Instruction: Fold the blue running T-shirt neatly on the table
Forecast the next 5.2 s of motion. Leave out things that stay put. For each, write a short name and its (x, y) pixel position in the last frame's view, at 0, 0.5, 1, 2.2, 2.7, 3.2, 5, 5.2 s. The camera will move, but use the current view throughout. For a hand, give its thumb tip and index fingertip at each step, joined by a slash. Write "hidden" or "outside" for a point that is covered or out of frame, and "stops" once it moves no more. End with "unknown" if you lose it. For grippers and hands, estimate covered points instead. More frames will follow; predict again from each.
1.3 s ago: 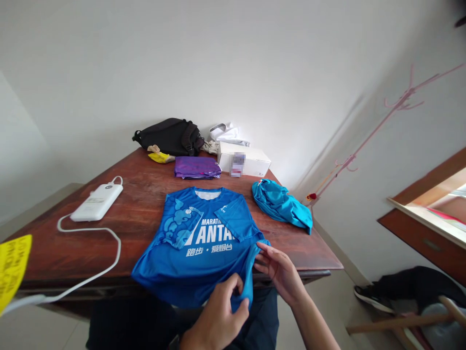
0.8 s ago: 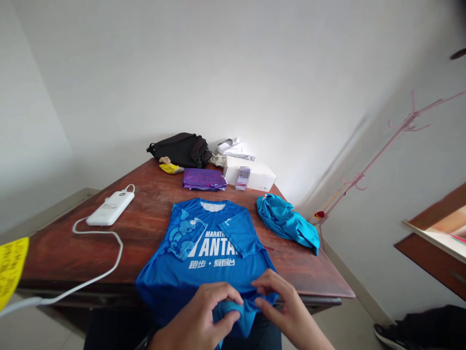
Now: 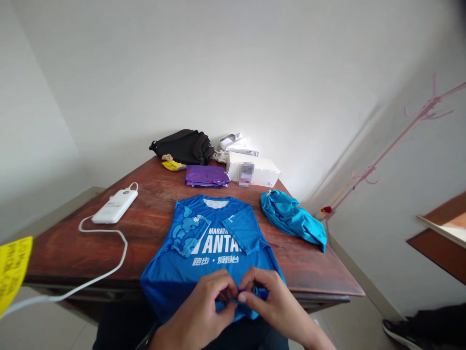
blue printed running T-shirt: (212, 253) (212, 252) (214, 252) hidden hidden (227, 250) (218, 244) (215, 248)
left hand: (235, 301)/(237, 306) (233, 292)/(233, 294) (222, 322)/(231, 300) unknown
right hand: (237, 298)/(241, 296) (240, 298)/(245, 298) (264, 271)/(255, 273) unknown

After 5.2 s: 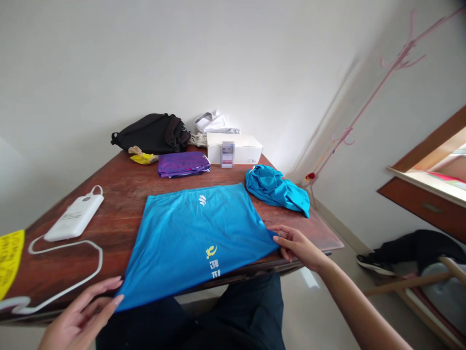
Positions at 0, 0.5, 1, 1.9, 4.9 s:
blue printed running T-shirt: (199, 239) (202, 242) (206, 244) (209, 240) (214, 269)
right hand: (273, 237)/(266, 230) (277, 248)/(276, 248) (280, 246)/(281, 247) (249, 221)/(247, 207) (311, 252)/(302, 245)

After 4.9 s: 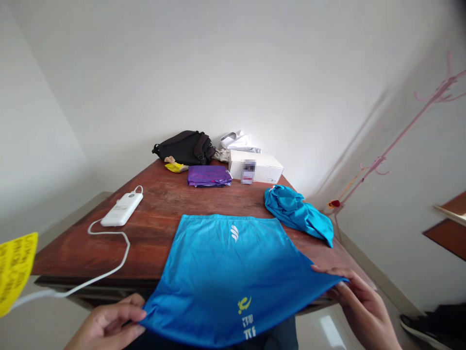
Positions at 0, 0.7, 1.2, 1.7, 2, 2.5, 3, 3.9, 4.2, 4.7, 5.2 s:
blue printed running T-shirt: (234, 277) (232, 272) (231, 251) (218, 236) (218, 233) (213, 235) stops
right hand: (336, 282)/(326, 273) (366, 273)/(356, 267) (284, 199)/(283, 200) (262, 192)/(261, 193) (262, 190)/(262, 189) (254, 190)/(255, 191) (263, 213)/(266, 207) (263, 223)/(265, 220) (266, 223)/(267, 215) (274, 228)/(275, 227) (255, 197)/(255, 197)

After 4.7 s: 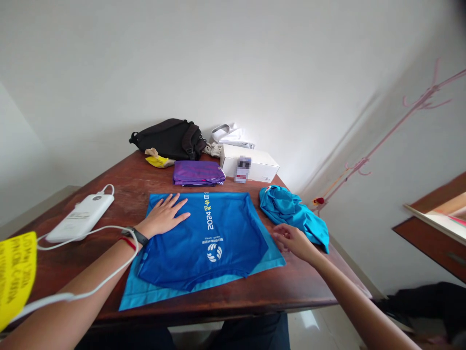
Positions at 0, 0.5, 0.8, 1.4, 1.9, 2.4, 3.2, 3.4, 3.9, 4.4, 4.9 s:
right hand: (272, 235)/(272, 234) (250, 199)/(249, 198) (247, 197)/(247, 194) (246, 197)/(248, 190) (241, 199)/(249, 192) (248, 199)/(249, 192) (240, 204)/(243, 195) (233, 203)/(236, 192) (197, 206)/(200, 194) (228, 199)/(231, 191) (240, 193)/(241, 190)

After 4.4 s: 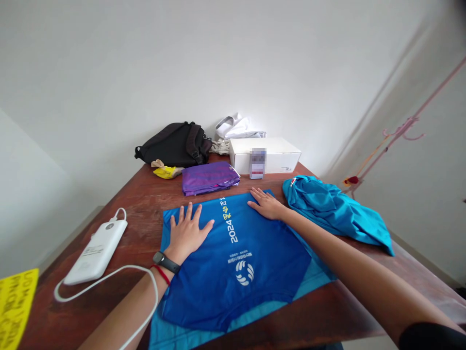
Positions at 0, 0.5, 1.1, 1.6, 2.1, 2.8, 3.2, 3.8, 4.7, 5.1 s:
blue printed running T-shirt: (230, 261) (231, 259) (231, 259) (234, 254) (230, 259) (230, 256) (232, 255) (233, 259) (274, 276) (283, 292)
left hand: (212, 221)/(200, 205) (209, 222)/(197, 205) (198, 216)/(190, 204) (176, 214)/(176, 207) (170, 212)/(172, 207) (173, 213)/(174, 206) (173, 213)/(175, 207) (166, 221)/(174, 213) (185, 266)/(200, 255) (182, 340)/(198, 328)
right hand: (248, 202)/(249, 191) (260, 193)/(260, 188) (259, 195)/(260, 187) (201, 338)/(187, 292) outside/(151, 322) outside/(155, 328) (165, 331)/(155, 321) (170, 333)/(173, 326) (317, 325)/(312, 330) outside

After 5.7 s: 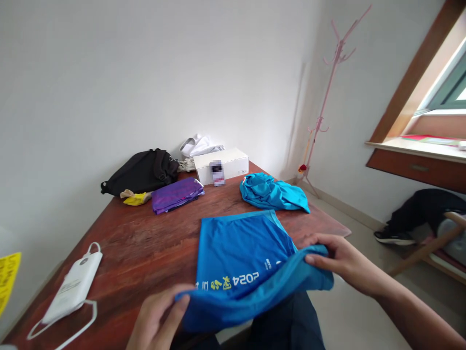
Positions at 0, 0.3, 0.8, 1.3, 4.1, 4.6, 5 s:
blue printed running T-shirt: (246, 266) (249, 246) (250, 249) (251, 248) (213, 242) stops
right hand: (304, 255)/(298, 253) (272, 210)/(272, 210) (266, 210)/(266, 209) (265, 206)/(269, 212) (233, 204)/(231, 204) stops

